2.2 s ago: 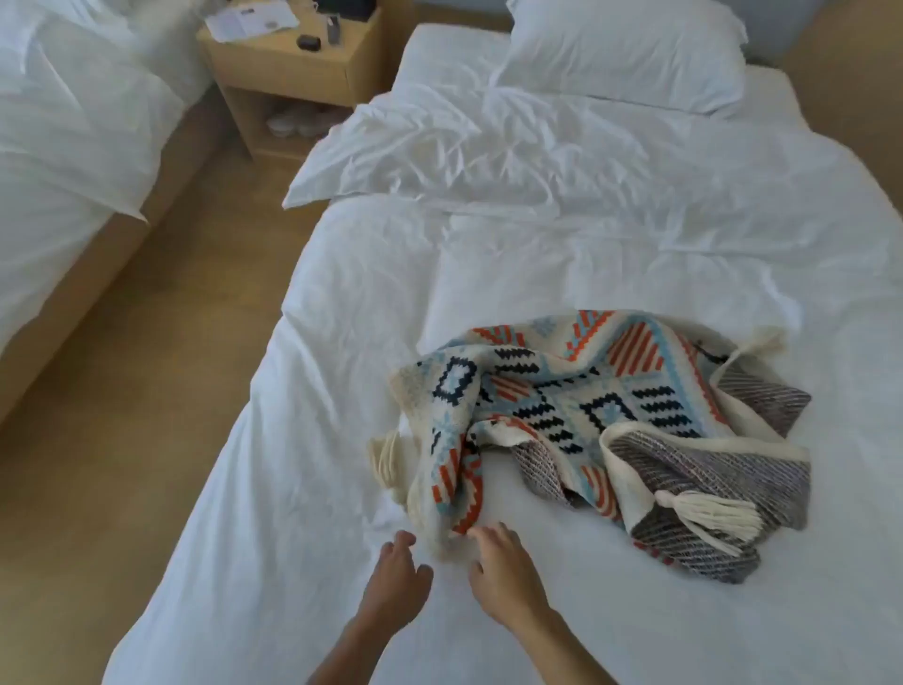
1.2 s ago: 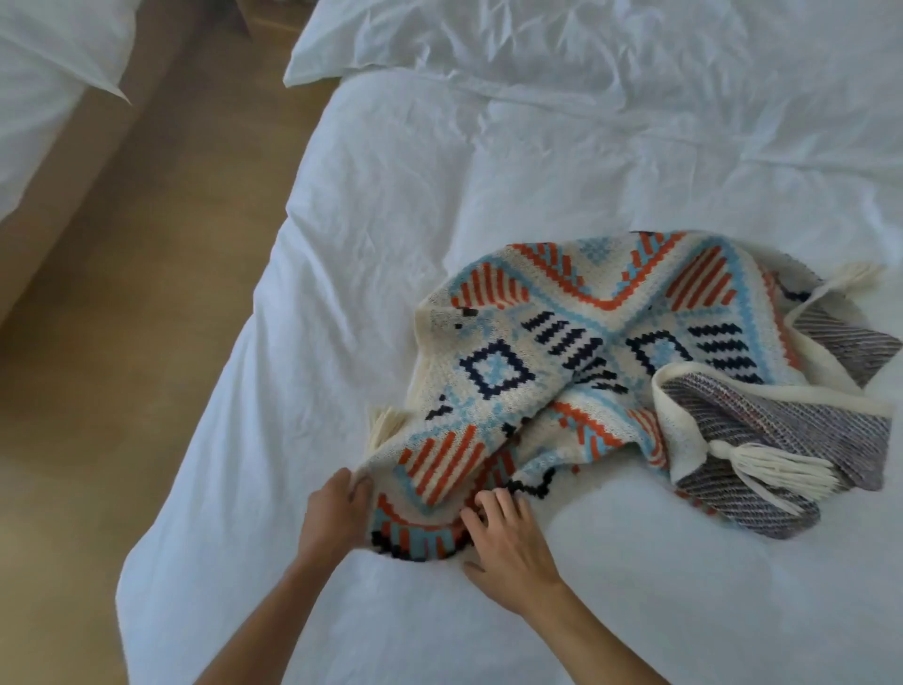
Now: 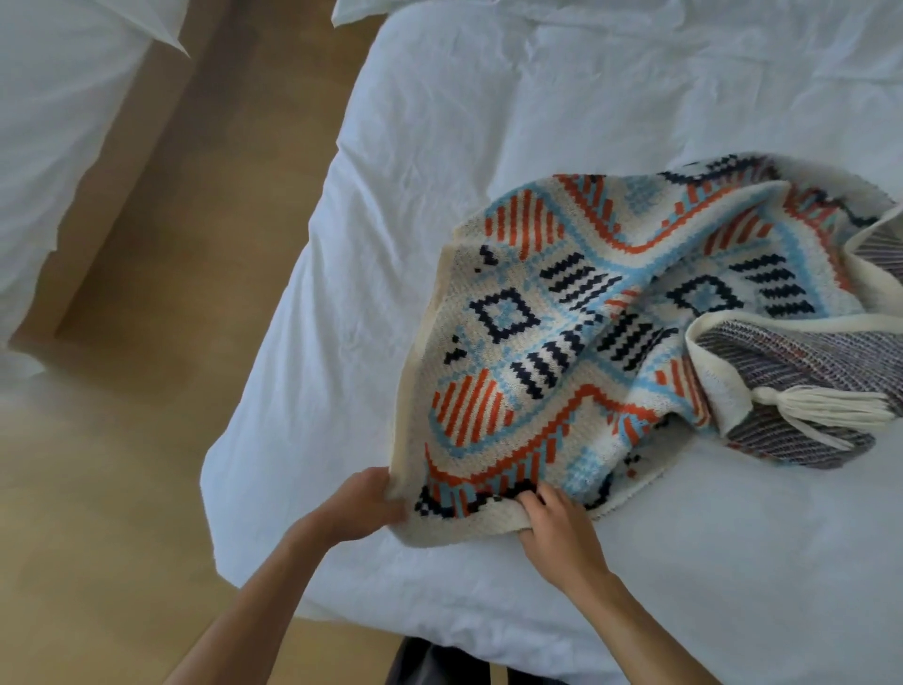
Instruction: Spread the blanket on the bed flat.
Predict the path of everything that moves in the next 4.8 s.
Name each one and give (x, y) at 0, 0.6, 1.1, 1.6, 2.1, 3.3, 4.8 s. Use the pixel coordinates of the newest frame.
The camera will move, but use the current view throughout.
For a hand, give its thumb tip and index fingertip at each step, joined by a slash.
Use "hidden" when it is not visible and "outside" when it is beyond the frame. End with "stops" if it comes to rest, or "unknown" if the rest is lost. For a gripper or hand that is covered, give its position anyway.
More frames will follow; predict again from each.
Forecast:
patterned knit blanket with tassels: (677, 304) (671, 311) (671, 325) (703, 324) (752, 339) (742, 380) (878, 418)
left hand: (407, 506)/(415, 493) (340, 485)/(336, 496) (425, 463)/(420, 461) (650, 505)/(634, 483) (602, 538)/(614, 545) (641, 556)/(645, 547) outside
right hand: (522, 512)/(515, 485) (569, 559)/(561, 532) (603, 534)/(582, 505) (745, 500)/(744, 466) (723, 505)/(720, 495) (851, 631)/(830, 583) outside

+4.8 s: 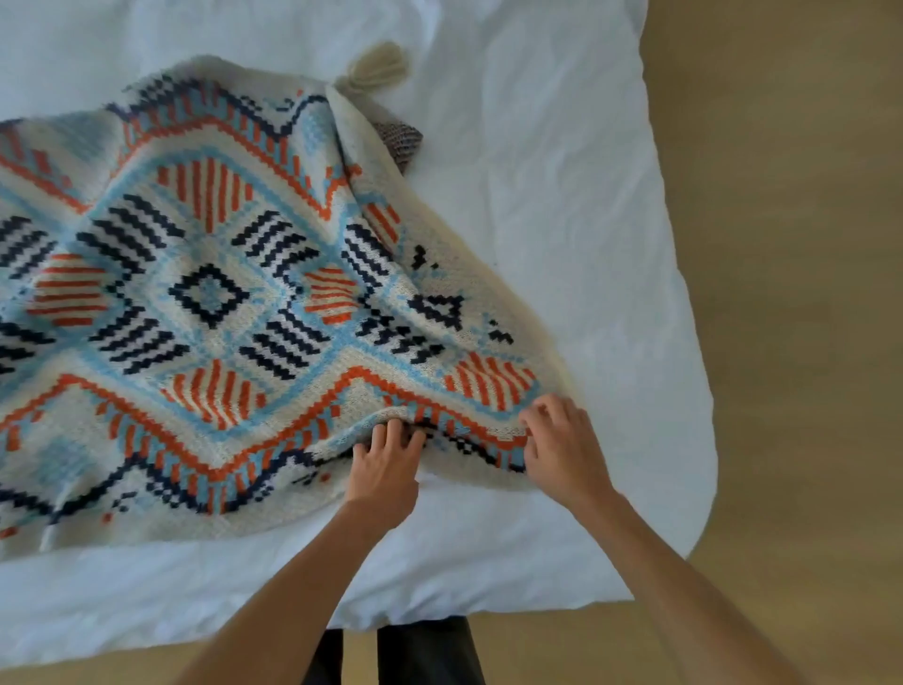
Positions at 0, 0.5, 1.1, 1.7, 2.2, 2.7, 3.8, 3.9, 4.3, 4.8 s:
patterned knit blanket with tassels: (212, 297) (215, 297) (226, 298) (274, 308) (312, 314) (332, 314) (233, 281) (225, 277) (276, 284) (305, 285)
left hand: (413, 472)/(416, 431) (436, 513)/(449, 502) (485, 405)/(484, 421) (527, 360)/(528, 364) (545, 366)/(547, 336) (521, 310)/(526, 293) (397, 229)/(405, 224) (383, 208)/(390, 204) (368, 127)/(363, 137) (349, 140)/(362, 111)
right hand: (544, 447)/(533, 422) (567, 498)/(551, 478) (490, 464)/(488, 427) (586, 495)/(592, 494) (591, 477)/(613, 455) (589, 469)/(589, 464) (512, 301)/(510, 288) (487, 265)/(481, 250) (399, 156)/(385, 134) (472, 157)/(472, 146)

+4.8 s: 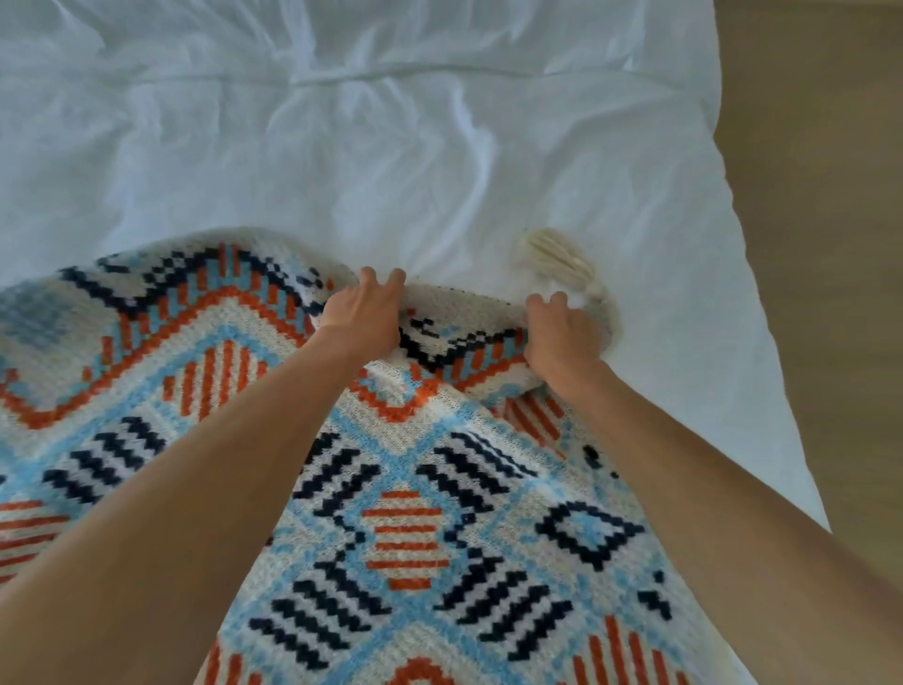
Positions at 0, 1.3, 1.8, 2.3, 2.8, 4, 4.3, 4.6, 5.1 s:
patterned knit blanket with tassels: (310, 523) (372, 484) (336, 499) (343, 493) (263, 515) (225, 524) (225, 524) (188, 517) (236, 522)
left hand: (377, 313)/(395, 273) (509, 287)/(511, 275) (466, 340)/(474, 320) (472, 335)/(471, 295) (519, 376)/(516, 331) outside/(11, 519) outside outside outside
right hand: (535, 329)/(535, 315) (572, 429)/(570, 409) (488, 345)/(486, 315) (643, 249)/(654, 229) (658, 335)/(677, 334) (130, 566)/(161, 529) outside outside outside

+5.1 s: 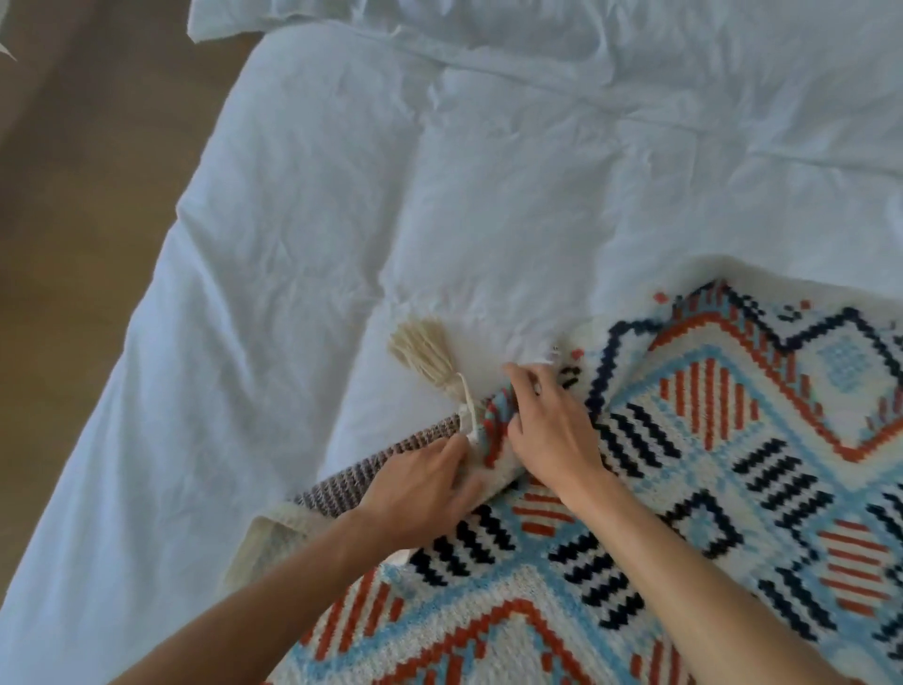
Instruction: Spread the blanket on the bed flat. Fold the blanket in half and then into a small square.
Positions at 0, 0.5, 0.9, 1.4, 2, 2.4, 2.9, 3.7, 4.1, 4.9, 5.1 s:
patterned knit blanket with tassels: (684, 523) (701, 524) (675, 501) (629, 450) (687, 522) (687, 522) (687, 522) (806, 604) (771, 583) (570, 530) (555, 526)
left hand: (487, 466)/(474, 451) (488, 422)/(472, 442) (366, 247)/(376, 260) (389, 268)/(385, 234) (433, 392)/(427, 355) (499, 556)/(492, 506) outside outside outside (531, 599)/(546, 619) (497, 586)/(510, 627)
right hand: (510, 417)/(506, 372) (534, 420)/(527, 388) (514, 297)/(507, 288) (454, 305)/(466, 256) (543, 441)/(551, 409) outside/(716, 648) outside outside outside outside outside

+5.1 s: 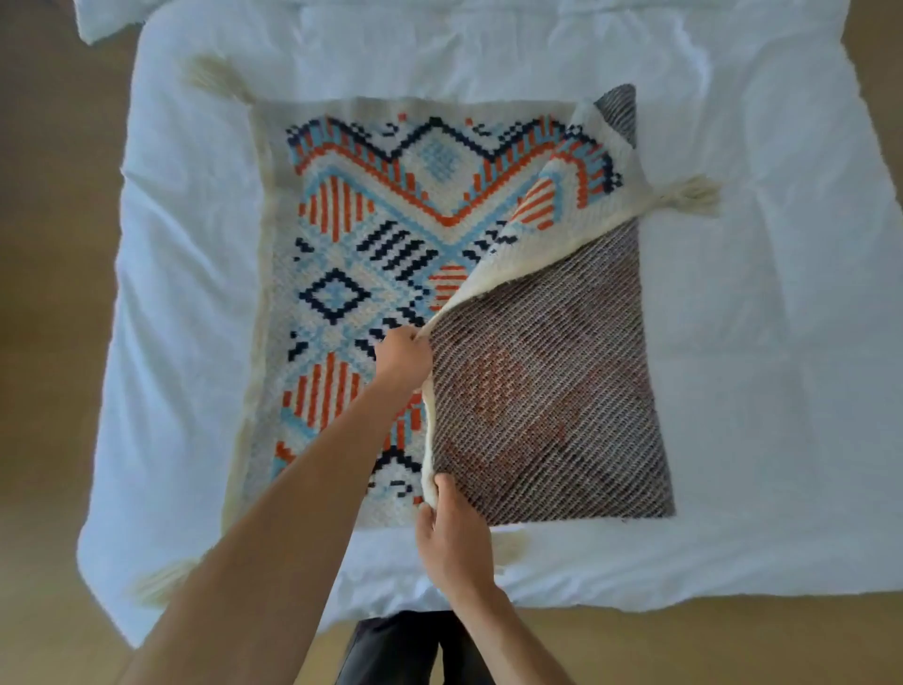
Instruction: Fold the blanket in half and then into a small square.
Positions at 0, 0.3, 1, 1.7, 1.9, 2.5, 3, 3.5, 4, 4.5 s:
patterned knit blanket with tassels: (459, 311) (454, 314) (427, 314) (420, 314) (409, 315) (419, 317) stops
left hand: (416, 340)/(425, 354) (356, 347)/(362, 362) (252, 351)/(261, 363) (213, 559)/(213, 534) (173, 572)/(175, 546) outside outside outside outside (46, 30)/(48, 47)
right hand: (424, 498)/(425, 487) (369, 509)/(365, 494) (236, 509)/(235, 497) (289, 502)/(290, 481) (285, 523)/(290, 503) (91, 612)/(99, 611) outside outside outside (41, 173)/(39, 182)

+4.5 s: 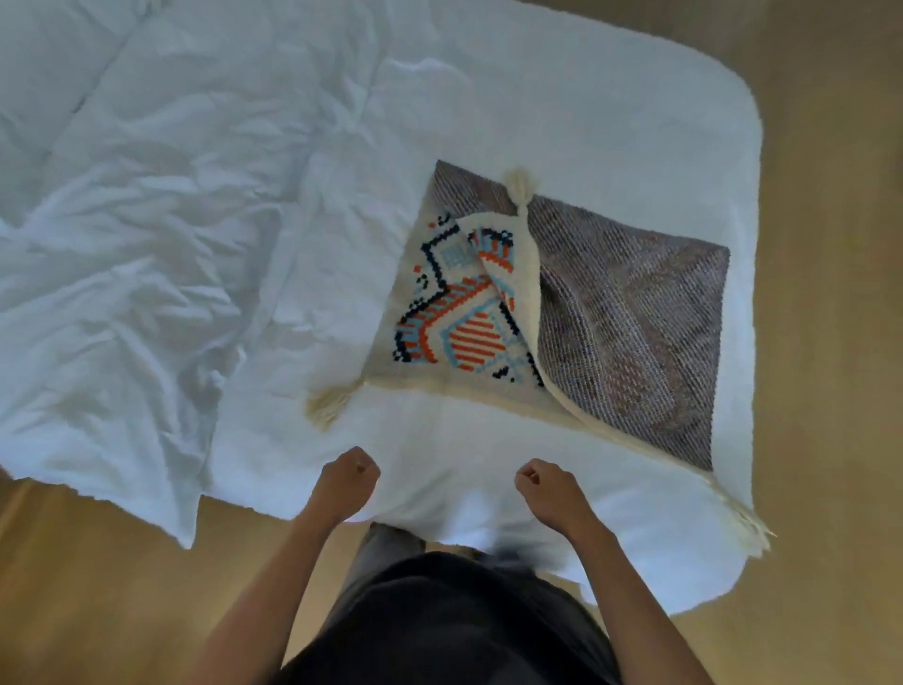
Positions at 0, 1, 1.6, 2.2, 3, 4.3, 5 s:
patterned knit blanket with tassels: (564, 311) (574, 318) (578, 313) (568, 308) (554, 309) (565, 316) (549, 293)
left hand: (367, 469)/(373, 475) (521, 253)/(548, 243) (406, 312)/(412, 300) (373, 372)/(386, 354) (349, 375)/(365, 359) (695, 392)/(680, 390) (608, 307)/(608, 309)
right hand: (519, 476)/(518, 485) (521, 349)/(522, 345) (524, 354)/(518, 364) (509, 408)/(501, 394) (500, 411)/(494, 398) (682, 432)/(690, 430) (583, 395)/(587, 385)

